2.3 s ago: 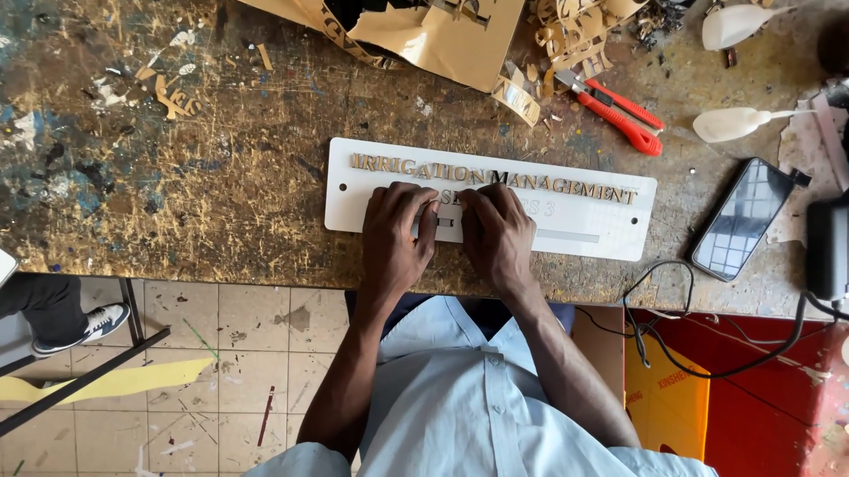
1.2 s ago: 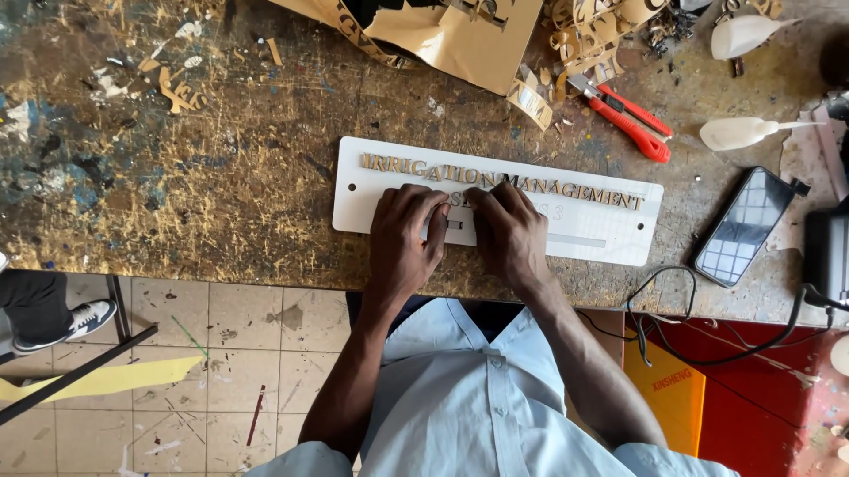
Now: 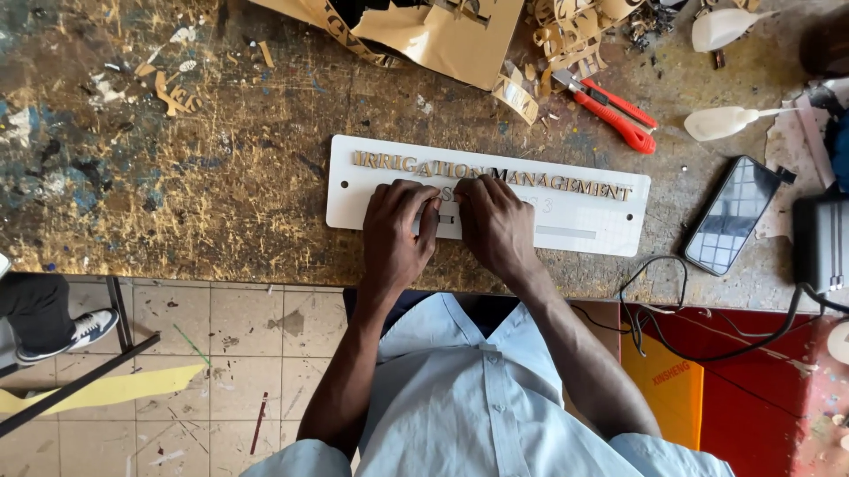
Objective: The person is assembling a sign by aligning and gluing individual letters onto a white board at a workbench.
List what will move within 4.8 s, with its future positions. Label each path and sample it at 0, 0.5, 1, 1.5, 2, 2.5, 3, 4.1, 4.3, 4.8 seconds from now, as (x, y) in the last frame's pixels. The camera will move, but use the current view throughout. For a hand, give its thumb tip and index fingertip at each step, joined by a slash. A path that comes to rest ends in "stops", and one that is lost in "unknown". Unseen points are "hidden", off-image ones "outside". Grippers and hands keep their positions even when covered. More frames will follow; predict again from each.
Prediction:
right hand: (462, 192)/(456, 195) (490, 198)/(484, 199) (458, 192)/(448, 193) (455, 201)/(446, 199) (456, 200)/(443, 198) (455, 195)/(445, 194) (454, 196)/(447, 202) (467, 211)/(459, 208) (448, 189)/(443, 193) (443, 188)/(441, 192)

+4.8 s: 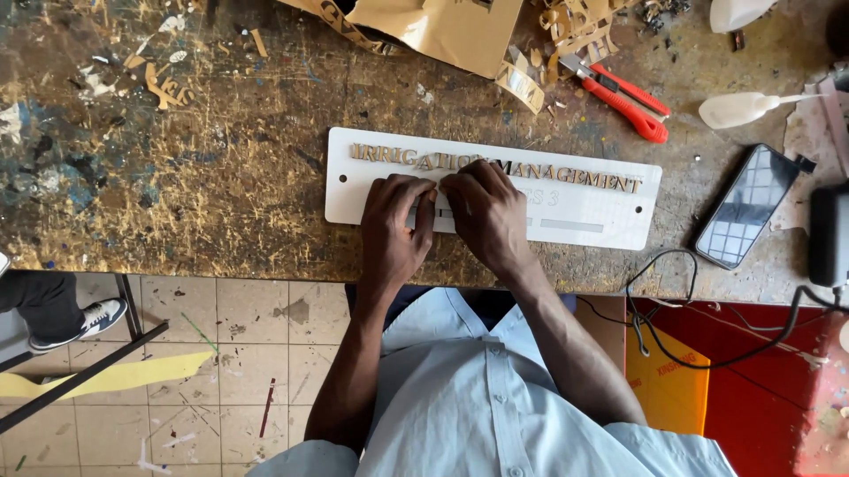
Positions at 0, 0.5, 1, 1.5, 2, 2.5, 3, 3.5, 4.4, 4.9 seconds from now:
right hand: (445, 183)/(442, 187) (446, 194)/(441, 200) (453, 204)/(444, 210) (483, 188)/(472, 191) (483, 186)/(472, 193) (488, 192)/(474, 198) (491, 196)/(474, 200) (495, 195)/(479, 194) (491, 199)/(477, 199) (488, 198)/(477, 203)

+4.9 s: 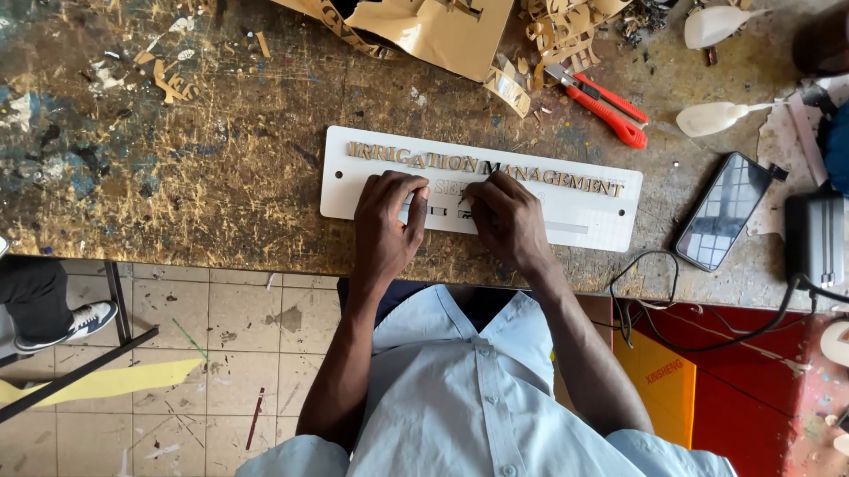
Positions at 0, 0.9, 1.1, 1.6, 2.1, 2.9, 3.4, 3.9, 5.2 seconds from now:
left hand: (424, 190)/(429, 186) (423, 189)/(430, 185) (421, 187)/(429, 184) (408, 186)/(417, 181) (392, 191)/(405, 186) (310, 266)/(412, 156) (264, 180)/(335, 124) (243, 190)/(315, 130) (454, 200)/(462, 185)
right hand: (475, 196)/(465, 200) (475, 222)/(455, 219) (480, 233)/(459, 217) (424, 283)/(406, 271) (438, 259)/(432, 239) (386, 286)/(376, 251) (423, 285)/(408, 261) (430, 272)/(416, 231) (487, 186)/(473, 188)

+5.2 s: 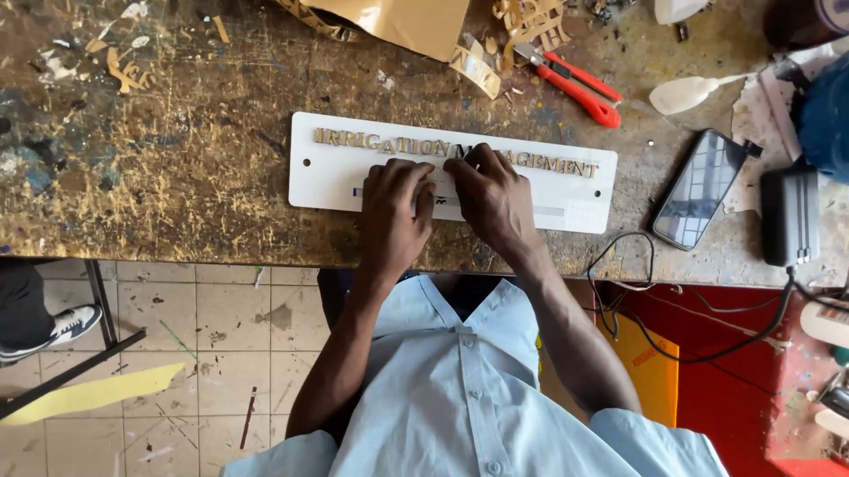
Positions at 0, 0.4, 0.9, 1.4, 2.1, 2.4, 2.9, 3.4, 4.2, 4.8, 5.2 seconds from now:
right hand: (460, 171)/(446, 174) (463, 171)/(446, 175) (467, 174)/(447, 176) (458, 173)/(448, 178) (464, 174)/(458, 177) (462, 168)/(460, 168) (461, 170)/(454, 174) (461, 173)/(453, 177) (461, 169)/(460, 173) (457, 172)/(456, 175) (531, 187)/(513, 197)

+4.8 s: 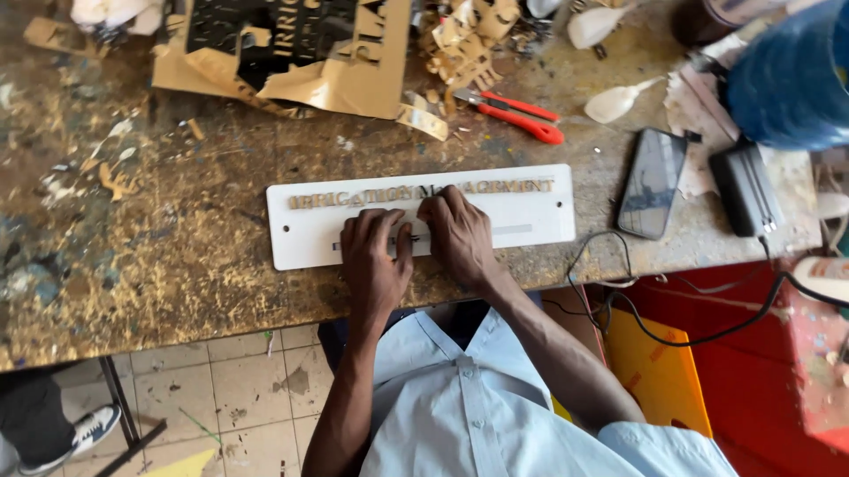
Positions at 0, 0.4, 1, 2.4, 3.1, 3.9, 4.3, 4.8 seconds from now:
left hand: (406, 225)/(406, 216) (405, 229)/(405, 220) (473, 233)/(476, 221) (479, 236)/(486, 226) (452, 228)/(455, 217) (421, 230)/(424, 203) (394, 234)/(402, 216) (411, 230)/(413, 216)
right hand: (423, 212)/(422, 215) (490, 214)/(478, 225) (625, 212)/(651, 195) (603, 186)/(614, 169) (489, 233)/(484, 227) (477, 212)/(473, 209) (459, 220)/(444, 217) (446, 215)/(433, 212)

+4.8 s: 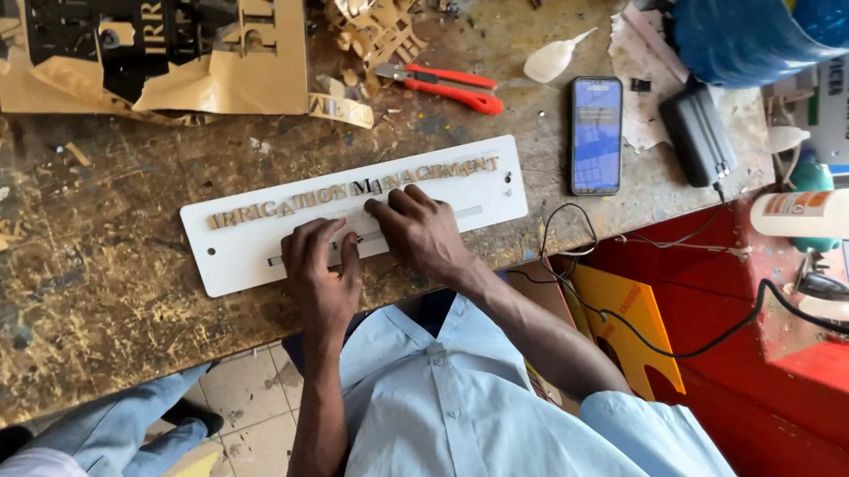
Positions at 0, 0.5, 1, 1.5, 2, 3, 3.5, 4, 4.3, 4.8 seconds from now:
left hand: (346, 234)/(344, 219) (348, 236)/(346, 222) (345, 237)/(344, 225) (344, 237)/(343, 226) (342, 234)/(342, 224) (312, 245)/(322, 232) (295, 278)/(300, 262) (331, 267)/(324, 244) (342, 266)/(336, 247) (300, 269)/(318, 232)
right hand: (383, 210)/(368, 208) (384, 213)/(372, 210) (385, 211)/(376, 208) (377, 211)/(367, 216) (377, 211)/(367, 216) (407, 241)/(411, 248) (363, 284)/(342, 278) (450, 254)/(465, 208) (518, 232)/(530, 202) (387, 286)/(372, 253)

